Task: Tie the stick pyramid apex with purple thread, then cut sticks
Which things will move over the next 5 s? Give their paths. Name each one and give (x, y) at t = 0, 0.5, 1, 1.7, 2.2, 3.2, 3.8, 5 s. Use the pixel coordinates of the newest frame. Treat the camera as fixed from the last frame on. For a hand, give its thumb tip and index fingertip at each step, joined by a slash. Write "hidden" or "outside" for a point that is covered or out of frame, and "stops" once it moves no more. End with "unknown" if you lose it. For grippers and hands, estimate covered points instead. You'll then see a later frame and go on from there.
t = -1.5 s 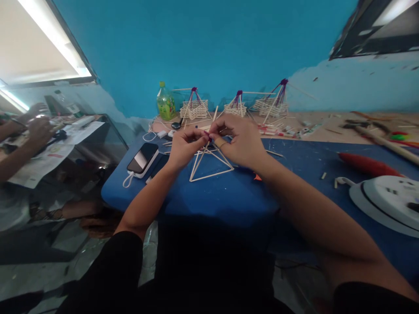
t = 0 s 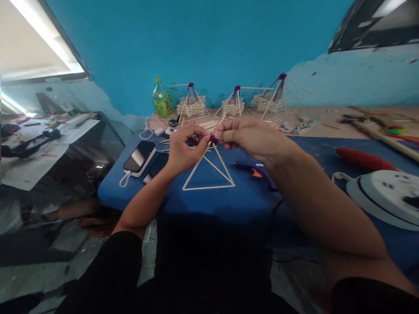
stick pyramid with purple thread: (209, 169) (215, 171) (217, 170) (216, 171) (212, 169) (218, 170) (217, 171) (219, 175)
left hand: (208, 135)/(208, 140) (211, 141)/(211, 142) (207, 144)/(209, 142) (213, 142)/(211, 144) (210, 146)/(206, 146) (217, 142)/(209, 146) (221, 144)/(213, 147) (222, 148)/(214, 145)
right hand: (204, 136)/(216, 141) (205, 141)/(217, 142) (205, 140)/(216, 143) (205, 142)/(216, 144) (207, 140)/(214, 143) (221, 142)/(219, 140) (227, 142)/(225, 144) (222, 146)/(220, 144)

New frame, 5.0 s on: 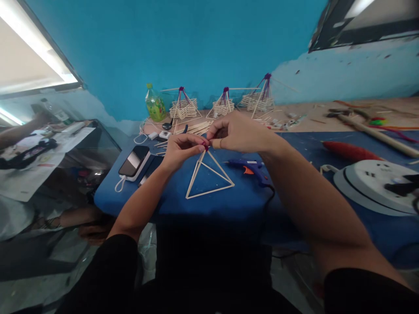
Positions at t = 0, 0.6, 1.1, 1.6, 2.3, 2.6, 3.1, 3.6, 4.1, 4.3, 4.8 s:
left hand: (208, 148)/(202, 146) (204, 142)/(196, 128) (208, 147)/(195, 125) (210, 146)/(194, 125) (212, 149)/(195, 136) (210, 148)/(196, 137) (209, 147)/(197, 135) (207, 145)/(194, 131) (206, 150)/(199, 134) stops
right hand: (210, 146)/(209, 145) (208, 147)/(208, 149) (211, 146)/(210, 144) (209, 146)/(213, 145) (208, 147)/(208, 148) (206, 148)/(206, 149) (204, 147)/(204, 148) (201, 145)/(209, 149) (200, 144)/(210, 150) (202, 145)/(209, 150) (204, 143)/(212, 149)

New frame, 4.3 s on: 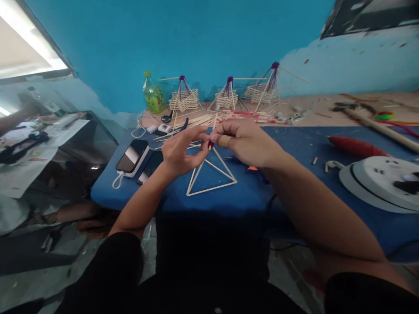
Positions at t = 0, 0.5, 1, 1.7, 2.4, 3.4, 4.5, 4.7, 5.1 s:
stick pyramid with purple thread: (210, 171) (209, 172) (211, 172) (213, 171) (211, 171) (208, 168) (221, 107) (219, 113) (221, 123)
left hand: (207, 145)/(205, 128) (210, 143)/(202, 128) (213, 147)/(197, 131) (210, 146)/(203, 130) (214, 140)/(195, 131) (208, 147)/(205, 146) (163, 105)/(168, 111) (164, 105)/(171, 114) (169, 108)/(175, 118)
right hand: (206, 140)/(214, 145) (209, 138)/(217, 143) (220, 143)/(221, 147) (219, 142)/(215, 140) (219, 142)/(216, 146) (230, 124)/(228, 128) (257, 90)/(276, 109) (254, 93)/(276, 110) (249, 97)/(267, 112)

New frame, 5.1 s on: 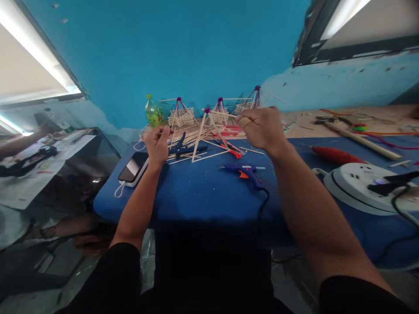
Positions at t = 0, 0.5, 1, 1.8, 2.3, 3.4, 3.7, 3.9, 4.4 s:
stick pyramid with purple thread: (208, 137) (200, 169) (220, 129) (233, 123) (237, 127) (237, 131) (250, 122) stops
dark blue cutting pliers: (183, 148) (183, 148) (183, 148) (183, 148) (183, 148) (182, 142) (188, 133) (197, 142) (216, 123)
left hand: (167, 125)/(172, 133) (165, 123)/(169, 133) (169, 124)/(172, 134) (173, 126)/(177, 137) (175, 127)/(177, 137) (182, 152)/(178, 134) (186, 146)/(182, 124) (196, 152)/(196, 130) (166, 143)/(172, 130)
right hand: (233, 116)/(248, 127) (220, 144)/(236, 148) (254, 113)/(254, 121) (260, 110)/(256, 115) (249, 113)/(256, 122) (243, 111)/(236, 116) (206, 148)/(201, 122) (208, 149)/(192, 129) (206, 138)/(212, 136)

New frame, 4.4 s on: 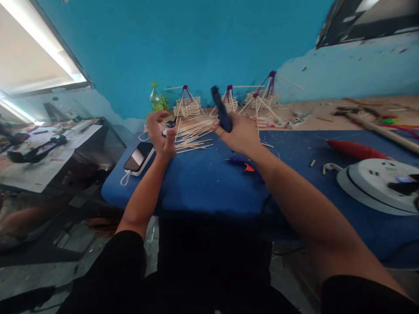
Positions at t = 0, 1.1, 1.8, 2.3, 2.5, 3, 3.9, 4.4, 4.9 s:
dark blue cutting pliers: (223, 112) (234, 116) (273, 90) (277, 90) (281, 86) (270, 90) (230, 112) (225, 115) (225, 111)
bunch of wooden sticks: (194, 147) (194, 147) (194, 147) (199, 146) (199, 146) (198, 147) (210, 140) (210, 147) (211, 147)
left hand: (170, 133)/(177, 119) (213, 152)/(209, 153) (192, 140)/(189, 139) (180, 148)/(185, 147) (180, 148)/(186, 148) (182, 147)/(188, 148) (215, 144)/(215, 143) (216, 147)/(217, 145) (213, 138)/(217, 143)
right hand: (211, 129)/(219, 127) (204, 128)/(215, 129) (223, 107)/(237, 108) (222, 110)/(242, 112) (229, 105)/(244, 106) (230, 106)/(241, 90) (204, 130)/(215, 122) (205, 136)/(215, 124) (207, 135)/(215, 122)

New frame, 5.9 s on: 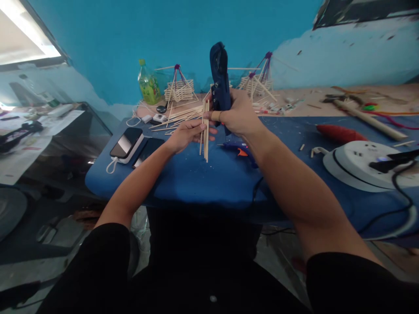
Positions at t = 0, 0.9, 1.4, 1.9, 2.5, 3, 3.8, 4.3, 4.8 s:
single wooden stick: hidden hidden hidden hidden (189, 122) (190, 124) (192, 127) (185, 108) (165, 107)
left hand: (210, 122)/(214, 126) (211, 130)/(212, 125) (212, 129)/(215, 127) (208, 126)/(212, 123) (193, 115)/(193, 117) (195, 116)/(195, 115) (195, 119)/(198, 120) (184, 105)/(185, 104) (159, 90)/(179, 107)

